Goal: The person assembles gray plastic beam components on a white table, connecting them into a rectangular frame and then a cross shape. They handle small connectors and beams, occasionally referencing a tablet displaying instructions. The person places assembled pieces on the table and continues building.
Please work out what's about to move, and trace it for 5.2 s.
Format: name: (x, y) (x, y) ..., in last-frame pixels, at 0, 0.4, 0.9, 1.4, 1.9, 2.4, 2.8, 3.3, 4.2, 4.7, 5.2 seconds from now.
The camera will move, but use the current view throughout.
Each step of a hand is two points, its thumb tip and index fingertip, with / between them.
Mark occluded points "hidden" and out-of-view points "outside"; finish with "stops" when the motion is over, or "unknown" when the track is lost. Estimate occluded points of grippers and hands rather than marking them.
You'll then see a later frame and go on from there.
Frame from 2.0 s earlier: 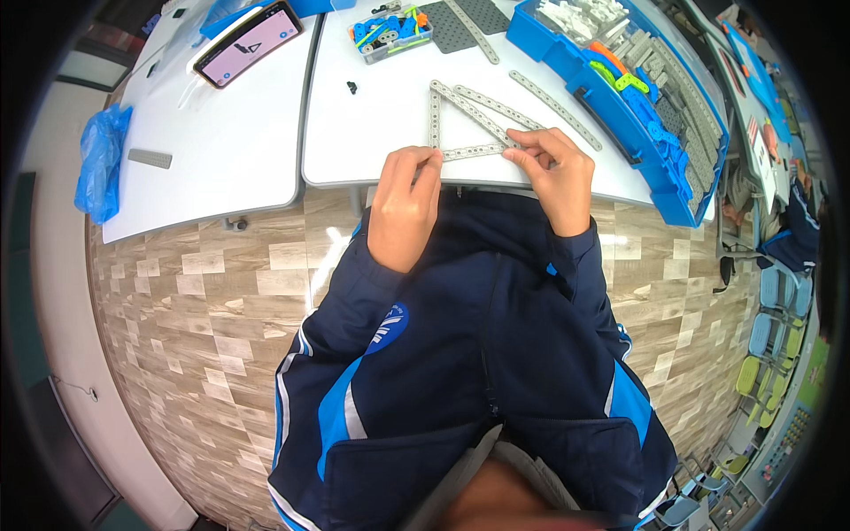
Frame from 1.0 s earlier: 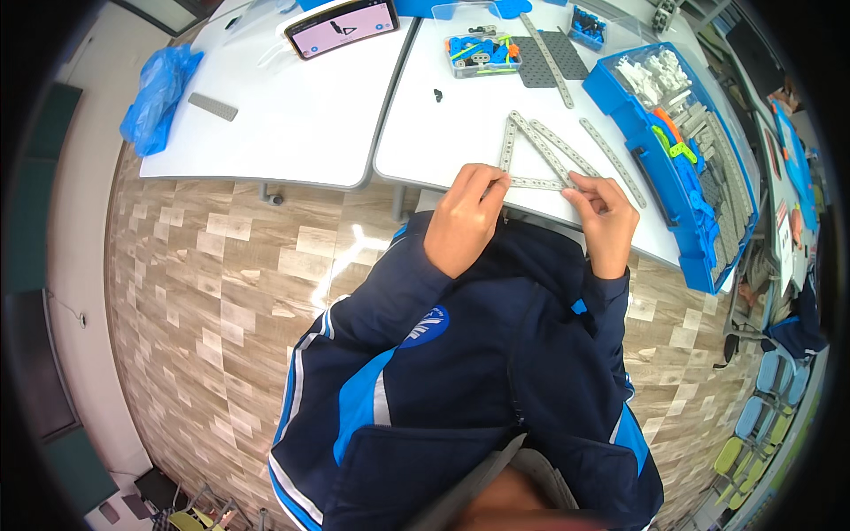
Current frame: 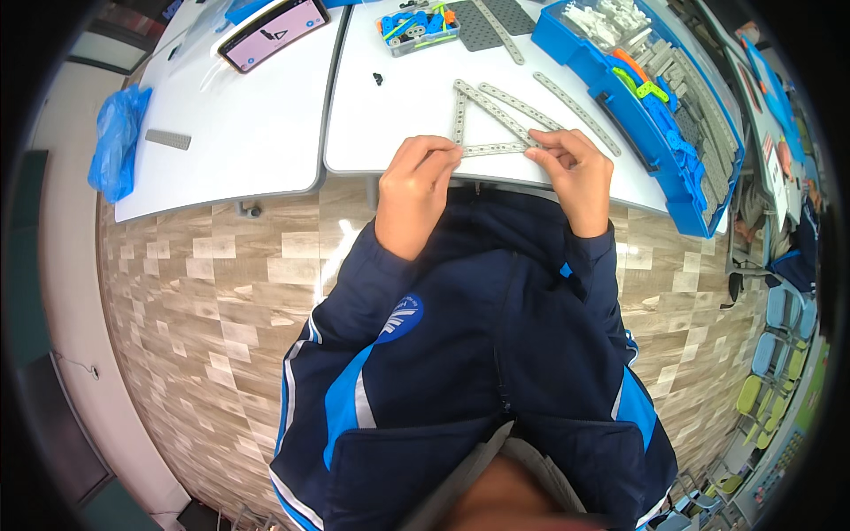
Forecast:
gray perforated beam: (458, 117) (457, 121) (456, 114) (457, 115) (459, 118) (459, 116) (458, 116) (460, 117) (435, 99) (442, 94) (456, 102)
long gray perforated beam: (497, 113) (494, 114) (496, 112) (496, 112) (493, 113) (492, 113) (492, 113) (488, 116) (494, 117) (528, 108) (528, 108)
gray perforated beam: (522, 106) (522, 106) (522, 106) (522, 106) (522, 106) (522, 106) (522, 106) (522, 106) (525, 106) (548, 95) (545, 83)
left hand: (451, 158)/(458, 150) (449, 162)/(455, 151) (451, 166)/(456, 159) (453, 162)/(457, 158) (452, 164)/(457, 160) (452, 164)/(456, 161) (452, 164)/(456, 160) (451, 165)/(455, 162) (429, 144)/(428, 141) (432, 143)/(429, 138) (451, 146)/(453, 141)

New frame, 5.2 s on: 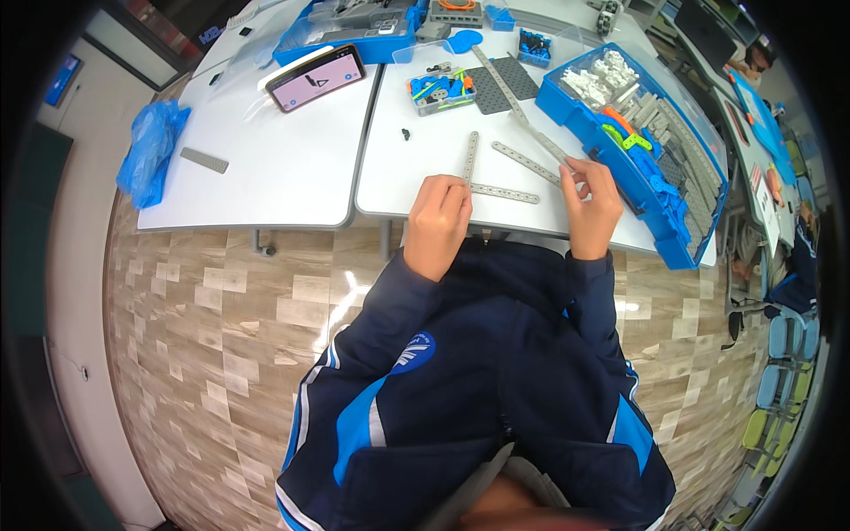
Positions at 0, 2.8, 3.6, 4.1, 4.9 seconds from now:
gray perforated beam: (545, 142) (521, 140) stops
left hand: (465, 198)/(467, 192) (561, 160)/(564, 66) (576, 56)/(570, 21) (612, 26)/(599, 9) (224, 413)/(110, 329)
right hand: (566, 171)/(571, 164) outside unknown

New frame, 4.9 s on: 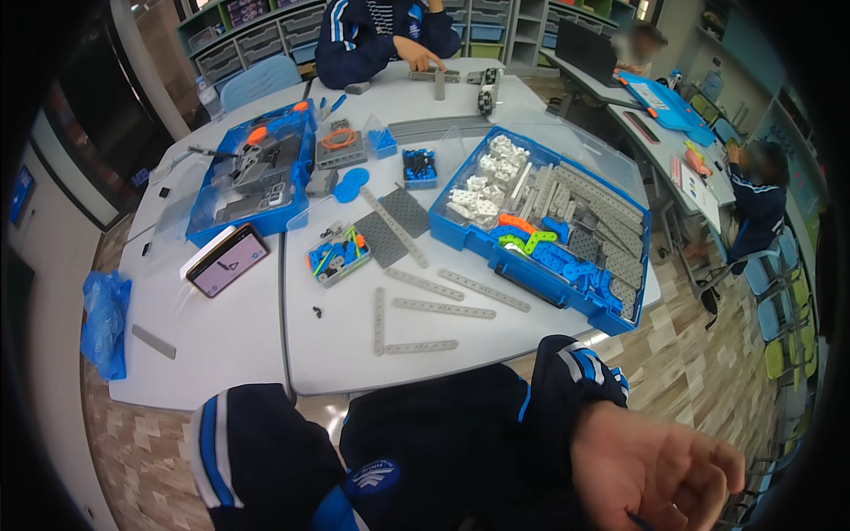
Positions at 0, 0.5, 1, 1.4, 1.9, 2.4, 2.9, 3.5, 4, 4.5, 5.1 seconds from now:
left hand: outside (336, 449)/(353, 385) (377, 369)/(365, 349) (374, 358)/(367, 343) (376, 353)/(362, 334) (374, 354)/(365, 340) (377, 364)/(370, 348) stops
right hand: outside (539, 455)/(549, 445) (511, 368)/(506, 358) (501, 365)/(494, 354) (465, 383)/(450, 353) (385, 209)/(404, 209) (393, 125)/(405, 135) (376, 133)/(389, 139) (395, 153)/(393, 143) (388, 147)/(394, 144) (399, 133)/(402, 132)

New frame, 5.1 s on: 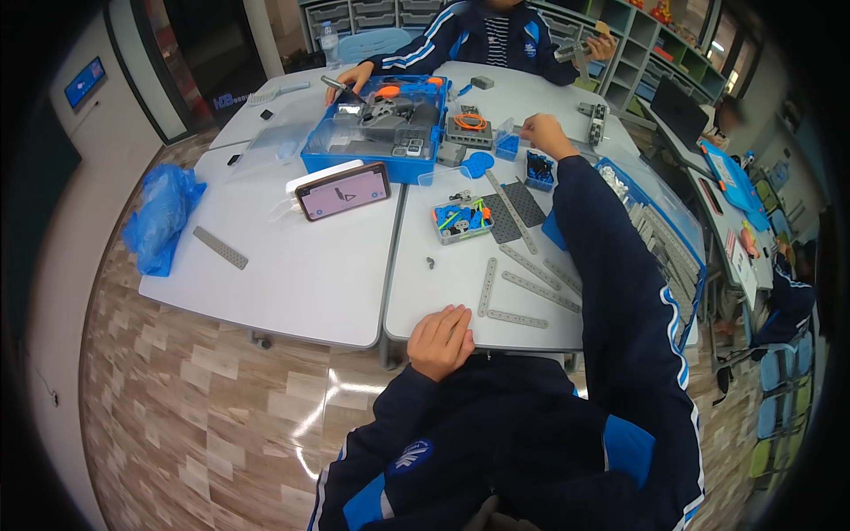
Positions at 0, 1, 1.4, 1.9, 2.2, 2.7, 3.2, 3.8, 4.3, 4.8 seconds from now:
gray perforated beam: (486, 287) (477, 276) (479, 271) (477, 272) (477, 273) (477, 272) (475, 274) (469, 270) (505, 276) (480, 284)
gray perforated beam: (515, 319) (515, 321) (499, 314) (490, 316) hidden hidden hidden (499, 321) (506, 316) (493, 314)
small blue connector pin: hidden (513, 307) (495, 308) (488, 312) hidden hidden hidden hidden hidden hidden
left hand: (467, 326)/(466, 311) (488, 321)/(490, 302) (486, 319)/(486, 307) (482, 318)/(484, 309) (480, 319)/(481, 309) (468, 321)/(473, 306) (461, 303)/(452, 284) (452, 294)/(444, 291) (493, 315)/(484, 312) (483, 324)/(476, 311)
right hand: (521, 135)/(523, 135) (524, 303)/(524, 297) (512, 309)/(512, 307) (504, 314)/(499, 309) (502, 320)/(496, 312) (483, 322)/(484, 317) (490, 320)/(486, 312) (506, 336)/(502, 319) (512, 302)/(500, 301) (492, 300)/(485, 305)

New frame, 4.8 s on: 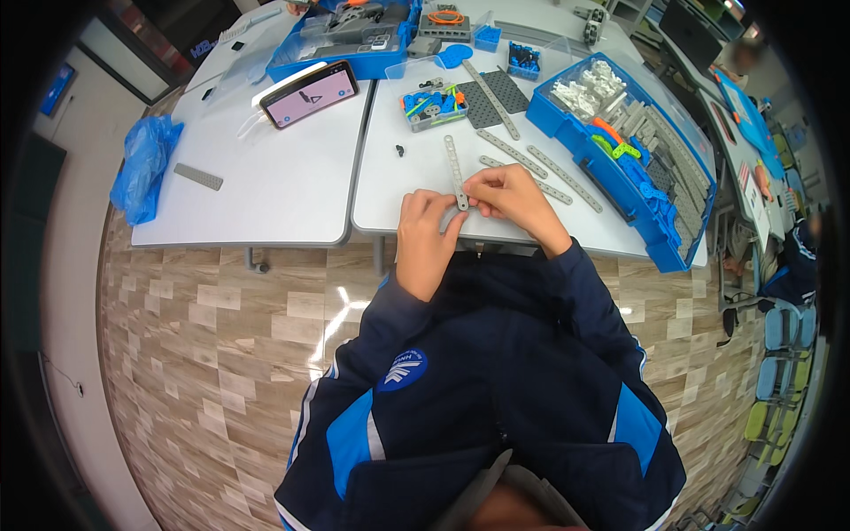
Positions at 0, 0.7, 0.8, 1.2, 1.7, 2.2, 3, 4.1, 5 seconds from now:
gray perforated beam: (456, 171) (455, 171) (454, 172) (459, 167) (469, 163) (478, 171) (483, 177) (493, 171) (454, 151)
gray perforated beam: (473, 203) hidden hidden hidden hidden (489, 219) (494, 218) (493, 219) (483, 200)
left hand: (462, 215)/(454, 200) (459, 210)/(461, 196) (457, 209)/(459, 198) (456, 209)/(455, 198) (454, 206)/(454, 197) (453, 205)/(450, 196) (460, 204)/(456, 193) (464, 203)/(467, 189) (438, 184)/(442, 175)
right hand: (470, 189)/(465, 195) (469, 187)/(469, 199) (469, 188)/(467, 198) (464, 188)/(467, 195) (470, 188)/(471, 196) (502, 156)/(493, 167) (484, 166)/(481, 180) (489, 168)/(481, 171) (505, 165)/(493, 184)

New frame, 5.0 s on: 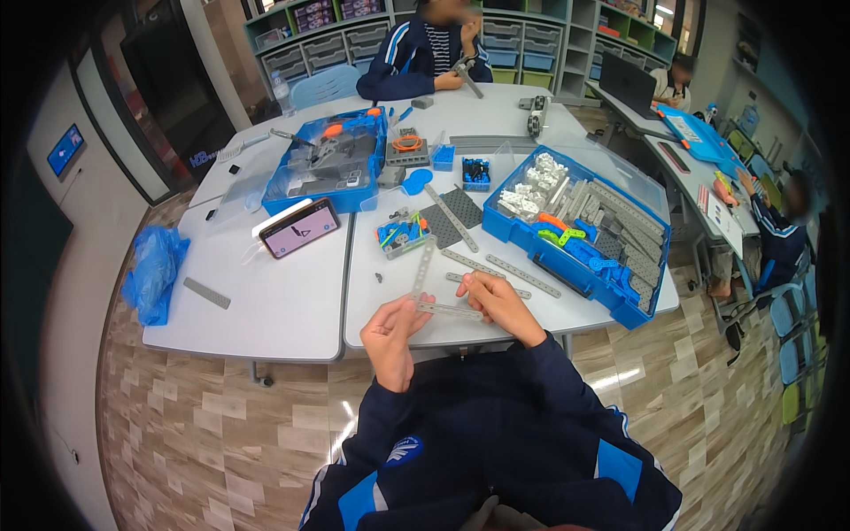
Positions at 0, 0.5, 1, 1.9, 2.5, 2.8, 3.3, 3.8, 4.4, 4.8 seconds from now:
gray perforated beam: (422, 272) (410, 269) (405, 276) (388, 278) (424, 294) stops
gray perforated beam: (452, 311) (443, 300) (447, 304) (450, 283) (457, 313) (457, 313) (457, 313) (457, 313) (472, 314) (473, 314)
small blue connector pin: hidden hidden hidden hidden hidden (492, 301) (485, 308) (477, 315) (485, 311) hidden
left hand: (411, 303)/(414, 295) (408, 303)/(410, 293) (419, 302)/(430, 301) (414, 300)/(429, 290) (435, 313)/(418, 309) (485, 321)/(483, 306) (480, 323)/(478, 317) (468, 322)/(468, 320) (468, 320)/(466, 311) (467, 320)/(466, 312)
right hand: (466, 277)/(460, 294) (468, 288)/(463, 301) (471, 292)/(471, 306) (522, 261)/(507, 252) (505, 271)/(488, 278) (513, 269)/(481, 265) (500, 305)/(474, 289) (488, 314)/(488, 307) (494, 308)/(492, 305) (496, 314)/(489, 307)

